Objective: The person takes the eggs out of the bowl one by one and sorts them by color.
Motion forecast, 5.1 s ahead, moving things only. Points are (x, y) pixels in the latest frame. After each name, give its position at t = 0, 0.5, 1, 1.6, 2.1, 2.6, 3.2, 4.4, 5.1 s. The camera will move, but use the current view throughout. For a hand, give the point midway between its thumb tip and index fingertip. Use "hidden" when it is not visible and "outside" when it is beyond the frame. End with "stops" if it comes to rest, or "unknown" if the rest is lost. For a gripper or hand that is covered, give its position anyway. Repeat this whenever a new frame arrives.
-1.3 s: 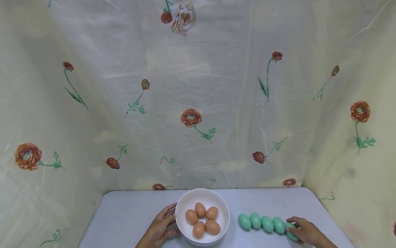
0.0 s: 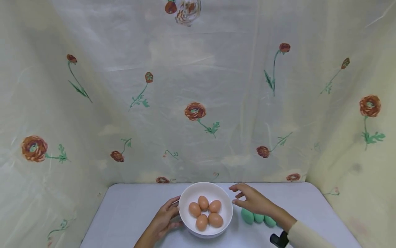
brown egg: (195, 209) (195, 209) (195, 209) (194, 209) (193, 209) (195, 208) (225, 204) outside outside
right hand: (236, 190) (212, 192) (202, 196) (199, 201) (198, 205) (201, 204) (226, 199) (258, 239) (258, 237)

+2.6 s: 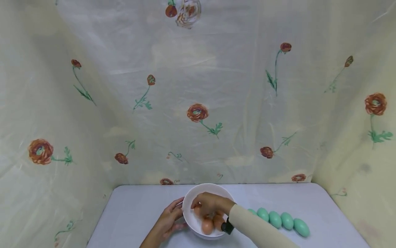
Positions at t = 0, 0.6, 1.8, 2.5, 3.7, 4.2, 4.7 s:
brown egg: (199, 209) (229, 205) outside stops
right hand: (205, 206) (229, 200) (262, 241) (263, 239) (214, 196) (210, 198) (206, 203)

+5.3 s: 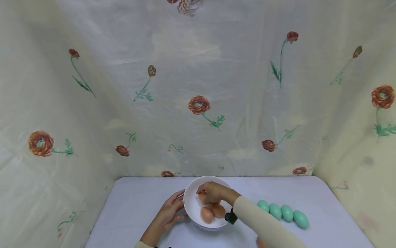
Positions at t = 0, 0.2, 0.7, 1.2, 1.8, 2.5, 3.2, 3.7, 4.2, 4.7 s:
brown egg: (203, 197) (208, 194) (241, 198) (276, 227) (277, 243) stops
right hand: (208, 193) (211, 189) (242, 194) (273, 219) (275, 232) (274, 233) (273, 219) (241, 199) (223, 194) (214, 190)

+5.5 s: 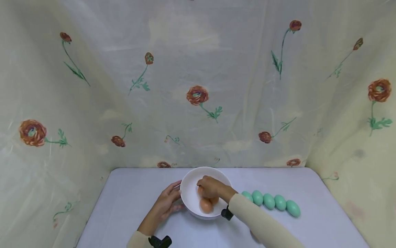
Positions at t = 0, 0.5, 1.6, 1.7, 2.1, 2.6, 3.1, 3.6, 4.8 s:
brown egg: (202, 191) (202, 193) (208, 190) (209, 190) (225, 188) (275, 211) (292, 232) (287, 236) (292, 238)
right hand: (209, 187) (207, 190) (210, 185) (211, 185) (227, 183) (271, 202) (287, 222) (282, 226) (274, 208)

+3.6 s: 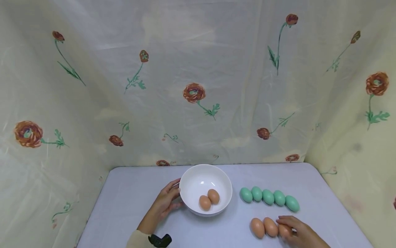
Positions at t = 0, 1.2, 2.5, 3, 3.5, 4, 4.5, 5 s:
brown egg: (213, 196) (213, 196) (213, 196) (210, 198) (211, 194) (232, 189) (282, 205) (303, 227)
right hand: (281, 221) (272, 204) (217, 192) (211, 194) (215, 189) (231, 184) (277, 198) (298, 217)

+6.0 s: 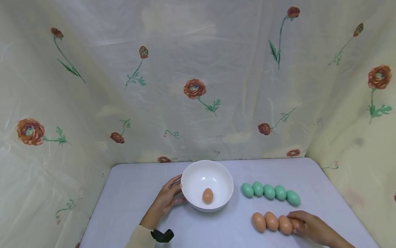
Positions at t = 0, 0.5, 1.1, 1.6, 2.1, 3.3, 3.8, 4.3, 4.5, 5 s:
brown egg: (208, 196) (208, 196) (208, 196) (208, 196) (199, 198) (206, 193) (242, 190) (307, 213) (317, 222) (317, 229)
right hand: (292, 216) (294, 212) (249, 186) (216, 186) (206, 188) (210, 184) (242, 182) (298, 204) (308, 213) (308, 218)

